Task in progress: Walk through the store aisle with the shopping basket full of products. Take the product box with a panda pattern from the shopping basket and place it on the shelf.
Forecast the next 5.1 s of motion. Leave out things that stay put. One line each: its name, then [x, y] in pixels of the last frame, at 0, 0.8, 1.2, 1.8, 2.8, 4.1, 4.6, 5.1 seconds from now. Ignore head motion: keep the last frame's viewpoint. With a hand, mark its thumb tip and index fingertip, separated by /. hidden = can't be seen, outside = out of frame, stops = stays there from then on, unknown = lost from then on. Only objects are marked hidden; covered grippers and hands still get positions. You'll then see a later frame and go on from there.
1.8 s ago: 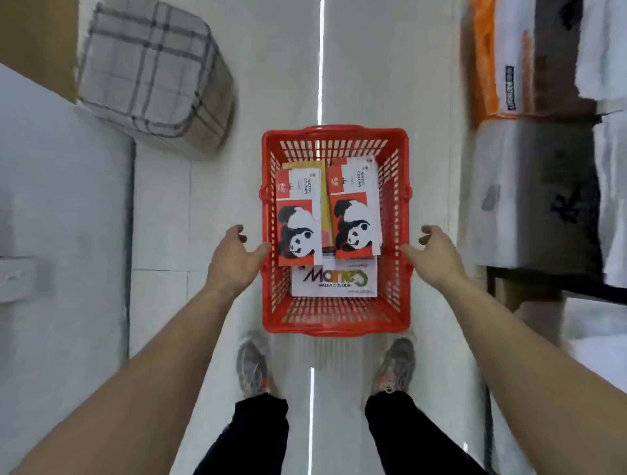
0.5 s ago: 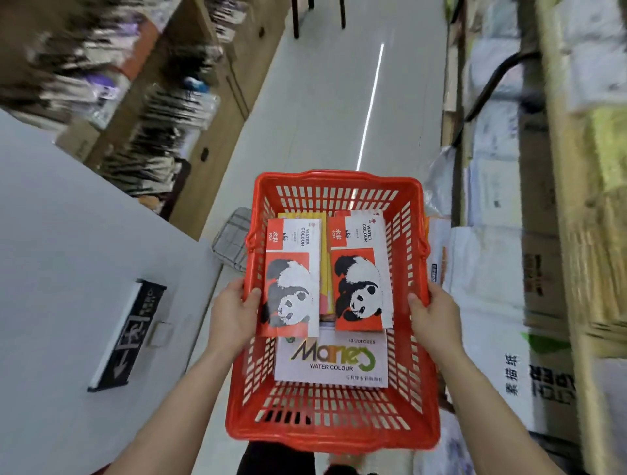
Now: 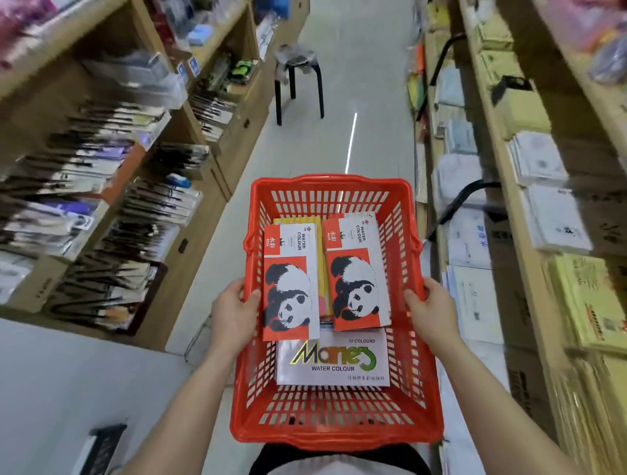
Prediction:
red plastic shopping basket: [335, 309] [342, 75] [324, 23] outside [295, 20] stops
panda-pattern watercolour boxes: [291, 281] [291, 281] [291, 281] [291, 281] [291, 281] [283, 29] [283, 27] [305, 4]
left hand: [255, 290]/[263, 283] [295, 66]/[301, 63] [286, 12]/[291, 8] outside [272, 18]/[271, 18] [273, 14]/[272, 12] [274, 12]/[272, 10] outside
right hand: [408, 292]/[403, 283] [381, 65]/[378, 62] [357, 14]/[355, 15] outside [314, 12]/[318, 14] [279, 15]/[288, 25] [279, 13]/[289, 22] outside

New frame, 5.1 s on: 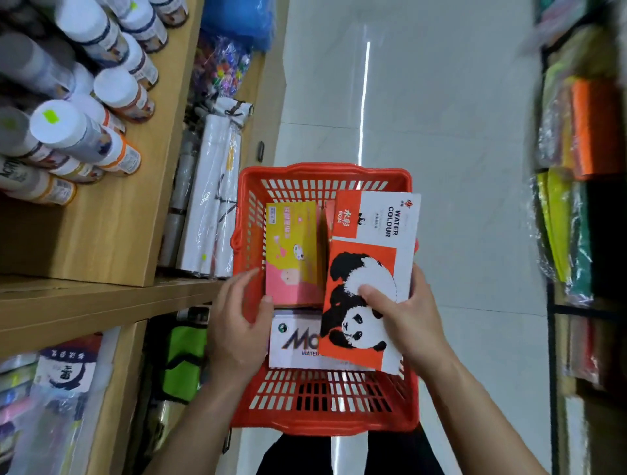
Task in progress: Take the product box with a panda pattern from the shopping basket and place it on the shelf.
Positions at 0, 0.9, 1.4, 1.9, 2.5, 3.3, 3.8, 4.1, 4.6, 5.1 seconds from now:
panda-pattern watercolour boxes: [370, 281] [456, 308] [434, 304] outside hidden hidden hidden hidden outside outside
panda-pattern watercolour boxes: [330, 215] [366, 256] [325, 293] hidden hidden hidden hidden hidden hidden hidden
left hand: [266, 295]/[258, 268] [364, 270]/[333, 242] [329, 313]/[276, 262] unknown
right hand: [362, 289]/[380, 261] [458, 319]/[451, 301] [442, 323]/[441, 290] unknown

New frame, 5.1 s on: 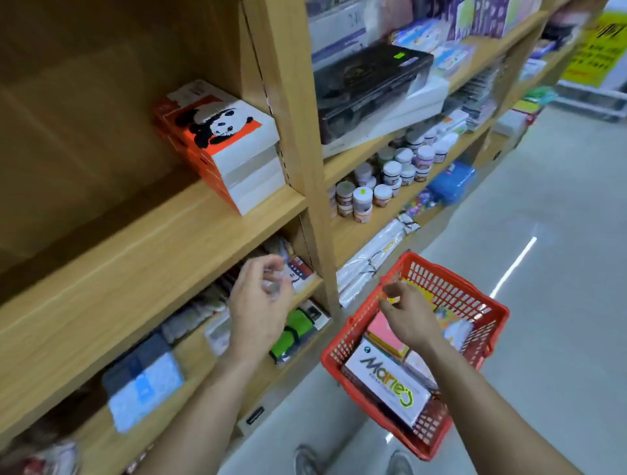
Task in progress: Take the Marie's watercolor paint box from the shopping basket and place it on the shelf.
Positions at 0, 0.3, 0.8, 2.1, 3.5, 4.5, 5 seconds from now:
white Marie's watercolour boxes: [387, 381] [387, 381] [382, 373] [438, 347] [477, 415] [460, 388] [470, 338]
dark blue paint boxes with a building picture: hidden hidden hidden [386, 351] [387, 386] [392, 355] [359, 320]
left hand: [286, 275]/[283, 261] [369, 351]/[366, 340] [349, 340]/[346, 321] [369, 340]/[369, 323] [398, 390]/[412, 376] [390, 358]/[401, 336] [357, 313]/[353, 289]
right hand: [382, 300]/[383, 292] [442, 359]/[447, 359] [389, 381]/[404, 381] [435, 362]/[446, 370] [468, 432]/[470, 429] [451, 401]/[461, 411] [462, 350]/[466, 352]

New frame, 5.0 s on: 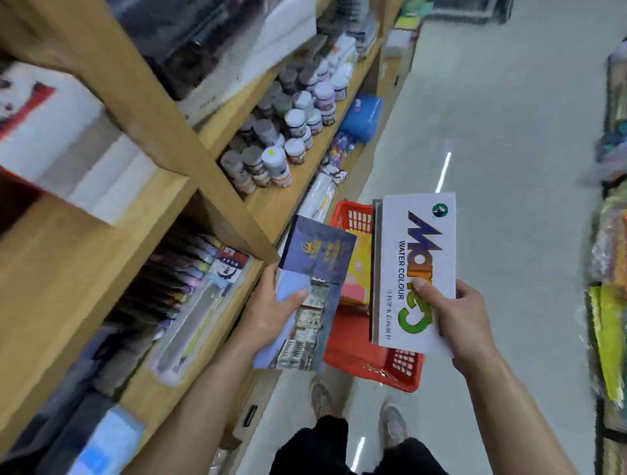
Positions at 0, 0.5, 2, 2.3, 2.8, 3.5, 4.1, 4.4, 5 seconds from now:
white Marie's watercolour boxes: [416, 272] [283, 310] outside outside outside outside stops
dark blue paint boxes with a building picture: [306, 294] [20, 455] outside outside outside [41, 263] [56, 258] stops
left hand: [302, 288]/[291, 264] outside outside outside outside [53, 287]/outside [24, 287]/outside [20, 271]/outside [218, 327]/[213, 299]
right hand: [413, 286]/[418, 286] [283, 330]/[283, 323] outside outside outside/[15, 263] [97, 276]/[74, 235] [118, 277]/[103, 233] [26, 205]/[34, 114] [297, 272]/[300, 250]

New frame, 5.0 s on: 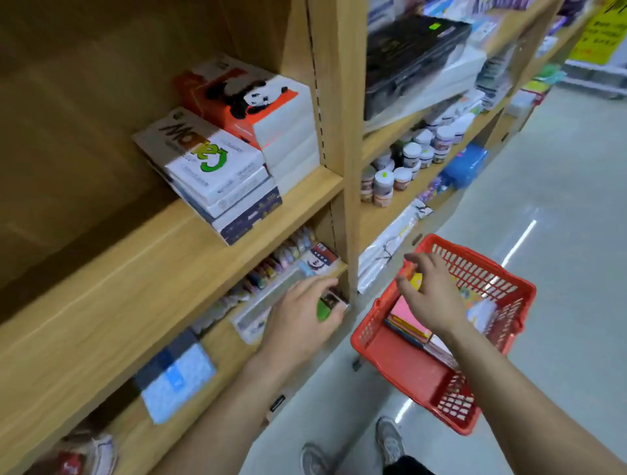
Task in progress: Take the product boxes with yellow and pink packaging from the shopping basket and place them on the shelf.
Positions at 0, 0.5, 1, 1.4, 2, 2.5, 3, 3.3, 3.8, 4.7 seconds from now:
yellow and pink paint boxes: [411, 311] [411, 311] [442, 269] [437, 276] [437, 278] [435, 281] [458, 284] [481, 281] [467, 293] [463, 293]
teal HiHi HaHa paint boxes: hidden hidden hidden hidden hidden hidden [423, 283] [423, 283] [429, 298] [429, 298]
left hand: [341, 301]/[337, 278] [409, 320]/[404, 308] [415, 327]/[396, 323] [408, 328]/[384, 327] [410, 333]/[384, 324] [420, 322]/[388, 309] [442, 333]/[409, 316] [409, 321]/[400, 314] [404, 323]/[395, 305] [403, 323]/[395, 311]
right hand: [400, 280]/[406, 263] [448, 327]/[460, 319] [437, 289]/[454, 287] [432, 294]/[455, 295] [427, 292]/[444, 286] [440, 285]/[454, 278] [445, 304]/[468, 306] [466, 316]/[497, 317] [454, 328]/[484, 328] [456, 328]/[480, 322]

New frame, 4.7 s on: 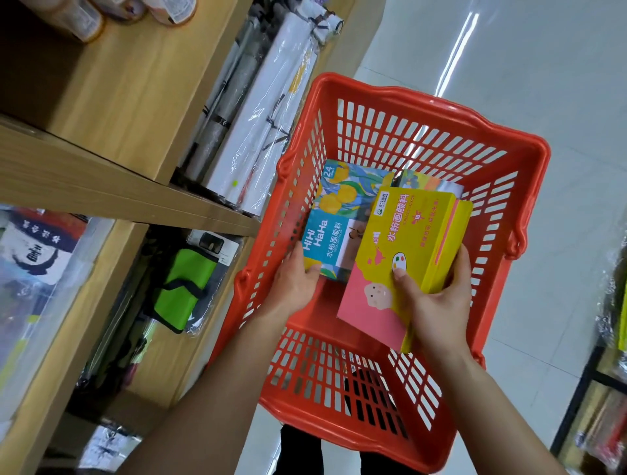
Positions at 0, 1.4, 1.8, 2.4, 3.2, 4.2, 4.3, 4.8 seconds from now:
yellow and pink paint boxes: [402, 266] [436, 236] [428, 307] hidden hidden hidden hidden hidden
teal HiHi HaHa paint boxes: [343, 219] [324, 246] outside hidden hidden hidden hidden hidden
left hand: [315, 263]/[301, 241] [316, 275]/[290, 260] outside unknown
right hand: [397, 266]/[438, 239] [437, 235]/[485, 186] [480, 400]/[598, 235] unknown

